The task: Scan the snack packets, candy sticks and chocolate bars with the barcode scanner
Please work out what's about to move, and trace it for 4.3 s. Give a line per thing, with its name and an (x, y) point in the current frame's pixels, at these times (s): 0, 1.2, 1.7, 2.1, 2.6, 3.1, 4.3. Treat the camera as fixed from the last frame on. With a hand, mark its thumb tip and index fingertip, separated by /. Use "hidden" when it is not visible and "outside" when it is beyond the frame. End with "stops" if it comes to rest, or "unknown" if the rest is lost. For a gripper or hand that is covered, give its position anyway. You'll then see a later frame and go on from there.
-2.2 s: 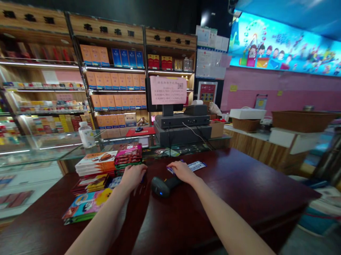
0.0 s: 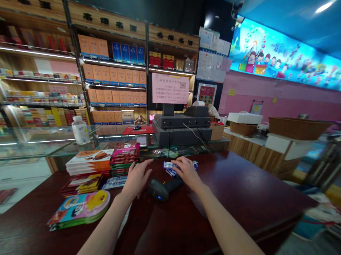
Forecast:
blue and white candy stick: (176, 166) (155, 165) (153, 165) (152, 163) (151, 165) stops
left hand: (150, 170)/(153, 161) (140, 170)/(141, 161) (139, 169)/(140, 160) (138, 168)/(139, 162) (137, 167)/(138, 162) (142, 172)/(142, 162) (138, 173)/(141, 164)
right hand: (174, 167)/(171, 162) (169, 166)/(165, 157) (168, 166)/(166, 163) (168, 164)/(166, 162) (167, 163)/(166, 161) (168, 163)/(167, 159) (165, 168)/(161, 161)

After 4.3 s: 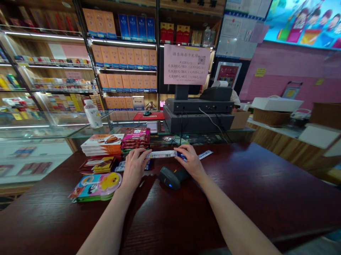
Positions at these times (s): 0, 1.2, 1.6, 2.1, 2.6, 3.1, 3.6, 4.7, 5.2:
black handheld barcode scanner: (174, 177) (174, 177) (174, 177) (175, 176) (172, 177) (175, 168) (177, 165) (177, 165) (177, 172)
blue and white candy stick: (163, 154) (159, 152) (158, 152) (155, 151) stops
left hand: (148, 158)/(151, 150) (145, 159)/(147, 150) (143, 159)/(146, 150) (141, 156)/(143, 148) stops
right hand: (177, 156)/(173, 148) (182, 157)/(176, 152) (191, 166)/(180, 164) (193, 175)/(179, 165) (185, 181)/(174, 170) (180, 175)/(176, 160) (182, 172)/(178, 159) (182, 172)/(179, 160) (183, 179)/(177, 163)

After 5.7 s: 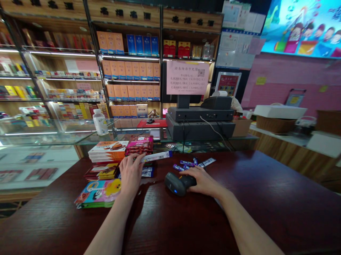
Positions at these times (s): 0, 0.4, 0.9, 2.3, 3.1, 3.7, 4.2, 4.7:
blue and white candy stick: (156, 157) (157, 157) (162, 159) (158, 165) (163, 168) (154, 165) (168, 169) (153, 170)
left hand: (143, 163)/(145, 154) (143, 163)/(144, 154) (148, 164)/(151, 156) (152, 165)/(153, 156) (158, 176)/(162, 165) (157, 170)/(160, 162) (155, 168)/(158, 161) (139, 161)/(144, 156)
right hand: (187, 191)/(179, 175) (188, 191)/(181, 174) (189, 166)/(186, 157) (186, 163)/(184, 163) (185, 160)/(184, 161) (182, 157)/(181, 157) (184, 166)/(183, 161) (172, 166)/(169, 159)

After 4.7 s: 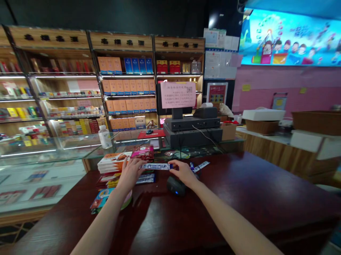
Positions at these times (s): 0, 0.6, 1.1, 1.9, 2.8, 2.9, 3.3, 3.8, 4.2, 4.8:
blue and white candy stick: (157, 166) (140, 172) (138, 173) (139, 174) (140, 168) stops
left hand: (143, 168)/(147, 163) (129, 174)/(132, 171) (128, 178)/(131, 175) (128, 177)/(130, 176) (140, 168)/(140, 170) (143, 168)/(143, 170) (152, 172)/(154, 169) (154, 171)/(159, 167) (154, 170)/(158, 166) (152, 171)/(156, 167)
right hand: (171, 170)/(168, 164) (157, 171)/(153, 170) (156, 172)/(153, 176) (155, 175)/(153, 177) (160, 169)/(157, 172) (162, 168)/(159, 171) (174, 166)/(170, 168) (186, 164)/(183, 164) (190, 162)/(187, 162) (199, 163)/(195, 161)

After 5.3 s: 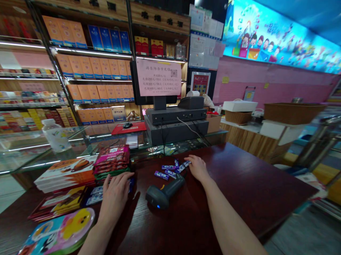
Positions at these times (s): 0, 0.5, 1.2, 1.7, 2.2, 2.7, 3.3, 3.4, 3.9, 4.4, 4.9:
blue and white candy stick: (186, 164) (190, 167) (188, 158) (173, 163) (155, 174) (150, 177) (149, 172) stops
left hand: (128, 182)/(134, 174) (125, 183)/(133, 176) (126, 183)/(133, 176) (128, 182)/(133, 171) (138, 183)/(142, 169) (141, 184)/(142, 172) (132, 182)/(133, 172) stops
right hand: (191, 163)/(184, 160) (192, 167)/(191, 166) (192, 162)/(191, 159) (177, 164)/(175, 162) (161, 174)/(157, 169) (157, 177)/(153, 171) (167, 169)/(164, 160) (167, 169)/(164, 162) (165, 169)/(164, 168) (165, 169)/(162, 163) (164, 170)/(161, 166)

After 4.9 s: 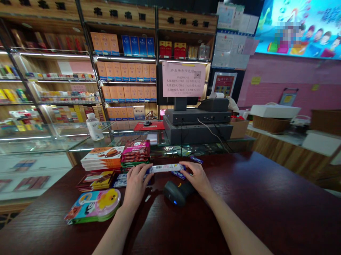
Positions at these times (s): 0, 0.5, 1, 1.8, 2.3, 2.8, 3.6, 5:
black handheld barcode scanner: (178, 193) (178, 193) (178, 193) (178, 193) (178, 193) (178, 194) (169, 181) (165, 188)
blue and white candy stick: (166, 168) (165, 169) (165, 170) (164, 170) (160, 167) (154, 166) (146, 167) (147, 166)
left hand: (151, 173)/(152, 165) (151, 174)/(152, 164) (151, 175)/(152, 166) (150, 175)/(151, 167) (145, 173)/(146, 165) (139, 170)/(140, 161) (131, 173)/(133, 163) (132, 173)/(132, 164)
right hand: (182, 169)/(179, 164) (181, 170)/(179, 166) (181, 170)/(179, 164) (181, 171)/(178, 165) (193, 176)/(182, 170) (193, 198)/(178, 179) (176, 186)/(170, 173) (173, 195)/(167, 180)

